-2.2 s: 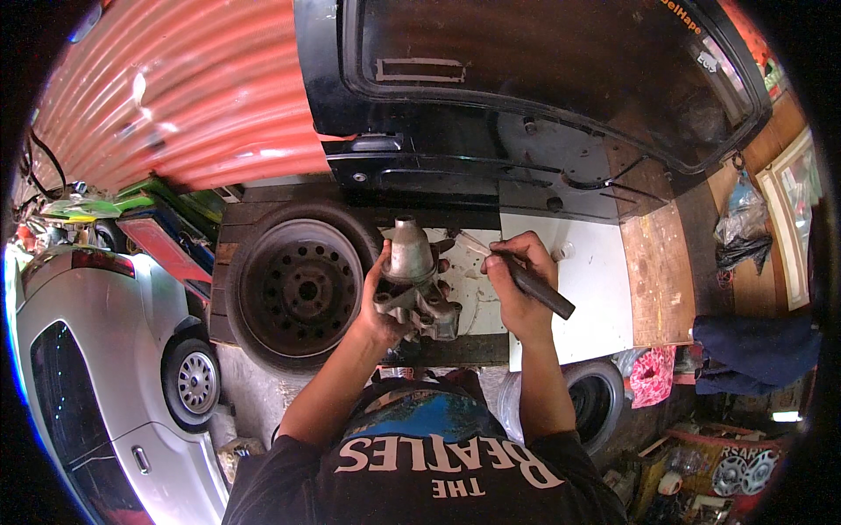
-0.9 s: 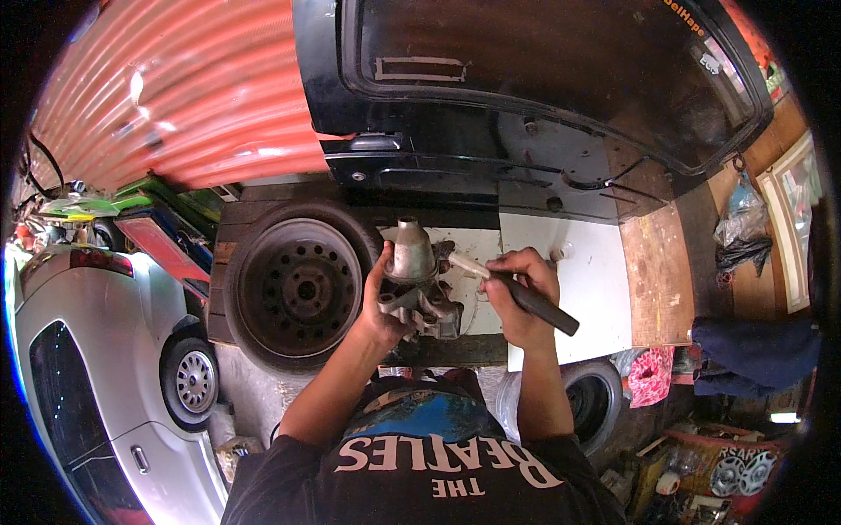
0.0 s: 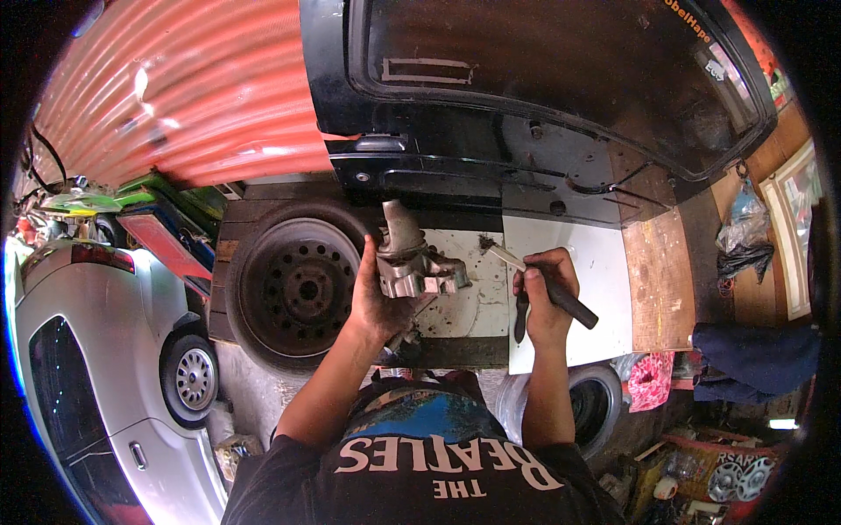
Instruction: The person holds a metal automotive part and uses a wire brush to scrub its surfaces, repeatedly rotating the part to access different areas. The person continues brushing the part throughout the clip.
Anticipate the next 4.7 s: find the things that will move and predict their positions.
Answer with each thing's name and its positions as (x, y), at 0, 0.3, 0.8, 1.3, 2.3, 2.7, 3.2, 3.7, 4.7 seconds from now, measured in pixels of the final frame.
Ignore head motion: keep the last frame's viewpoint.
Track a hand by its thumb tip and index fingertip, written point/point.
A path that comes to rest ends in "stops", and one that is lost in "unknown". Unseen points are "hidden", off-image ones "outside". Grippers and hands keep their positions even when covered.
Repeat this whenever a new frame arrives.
silver metal starter motor housing: (411, 260) (416, 240) (422, 246) (432, 248) (473, 212) (492, 221) (510, 233) (510, 238) (508, 242)
wire brush with black handle: (539, 282) (530, 302) (504, 307) (505, 292) (572, 260) (600, 258) (590, 238) (593, 245) (597, 258)
left hand: (363, 237)/(419, 235) (370, 239)/(409, 223) (389, 255)/(418, 235) (397, 251)/(429, 238) (443, 199)/(471, 188) (502, 249)/(472, 194) (515, 270)/(491, 197) (514, 278)/(494, 200) (507, 282)/(502, 206)
right hand: (529, 269)/(530, 265) (520, 292)/(524, 281) (476, 300)/(489, 285) (481, 280)/(494, 271) (554, 255)/(562, 240) (586, 255)/(589, 243) (579, 233)/(577, 234) (586, 233)/(586, 240) (592, 240)/(590, 250)

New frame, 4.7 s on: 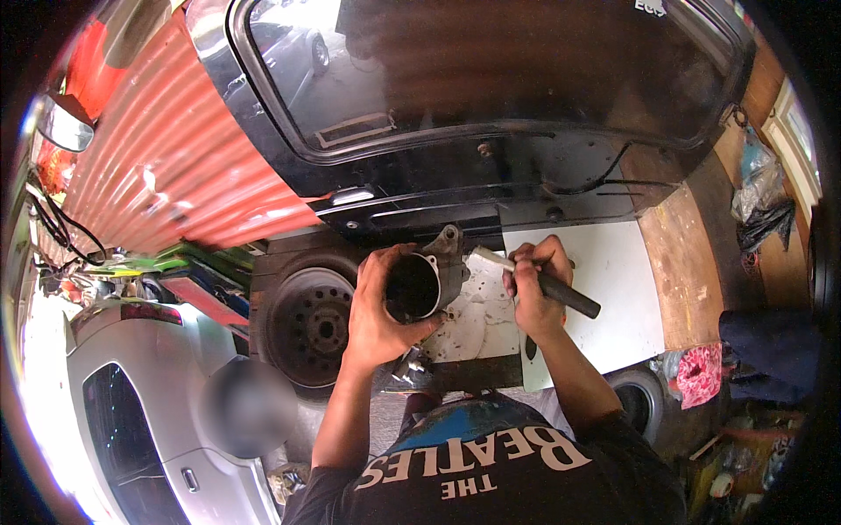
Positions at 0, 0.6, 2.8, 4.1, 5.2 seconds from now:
silver metal starter motor housing: (426, 280) (442, 288) (445, 297) (446, 285) (434, 281)
wire brush with black handle: (532, 278) (506, 308) (510, 297) (512, 276) (499, 267)
left hand: (436, 315)/(410, 248) (441, 323)/(436, 264) (445, 328)/(439, 270) (445, 318)/(439, 258) (437, 311)/(424, 254)
right hand: (519, 260)/(525, 271) (489, 288)/(503, 288) (489, 289)/(505, 286) (490, 272)/(503, 271) (477, 254)/(490, 254)

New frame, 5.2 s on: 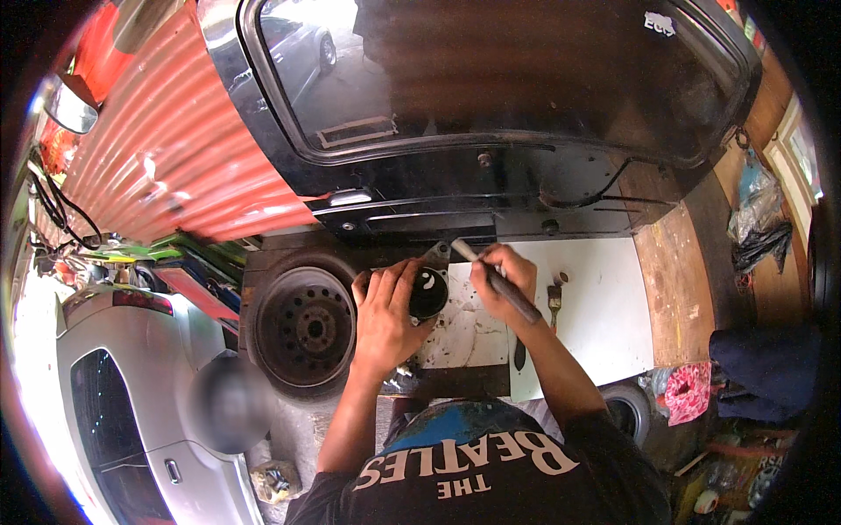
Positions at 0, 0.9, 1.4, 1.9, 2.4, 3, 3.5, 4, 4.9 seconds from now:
silver metal starter motor housing: (426, 286) (431, 289) (429, 289) (430, 299) (433, 304) (430, 294) (426, 294) (432, 299) (442, 298)
wire brush with black handle: (491, 276) (512, 271) (514, 266) (517, 274) (502, 291) (496, 314) (480, 322) (488, 296) (497, 352)
left hand: (427, 316)/(417, 259) (440, 322)/(416, 264) (432, 322)/(404, 265) (396, 316)/(402, 270) (378, 298)/(408, 270) (379, 285)/(406, 269) (376, 282)/(404, 268) (376, 285)/(406, 269) (395, 279)/(414, 276)
right hand: (470, 262)/(484, 262) (493, 261)/(504, 263) (498, 259)/(511, 267) (496, 266)/(506, 270) (478, 283)/(492, 280) (477, 314)/(489, 307) (458, 332)/(464, 323) (470, 304)/(484, 296) (486, 345)/(498, 334)

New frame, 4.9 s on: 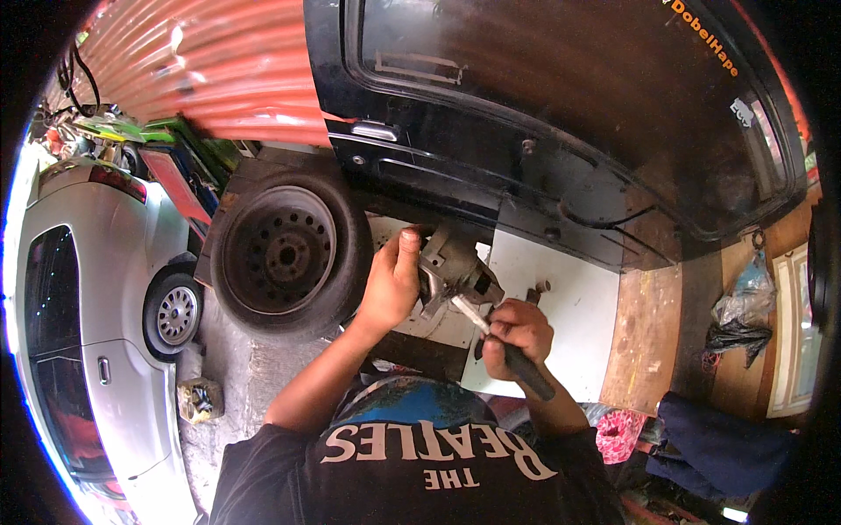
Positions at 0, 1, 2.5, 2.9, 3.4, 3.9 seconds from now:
silver metal starter motor housing: (451, 266) (444, 266) (458, 307) (435, 260) (427, 254) (426, 245)
wire brush with black handle: (497, 341) (522, 315) (495, 236) (536, 320) (495, 310) (508, 275)
left hand: (412, 231)/(426, 234) (393, 225)/(420, 236) (425, 276)/(455, 279) (395, 260)/(433, 240) (389, 255)/(422, 228) (396, 243)/(426, 225)
right hand: (488, 331)/(504, 324) (495, 319)/(508, 316) (497, 278)/(491, 241) (542, 317)/(543, 293) (474, 316)/(487, 304) (481, 280)/(492, 272)

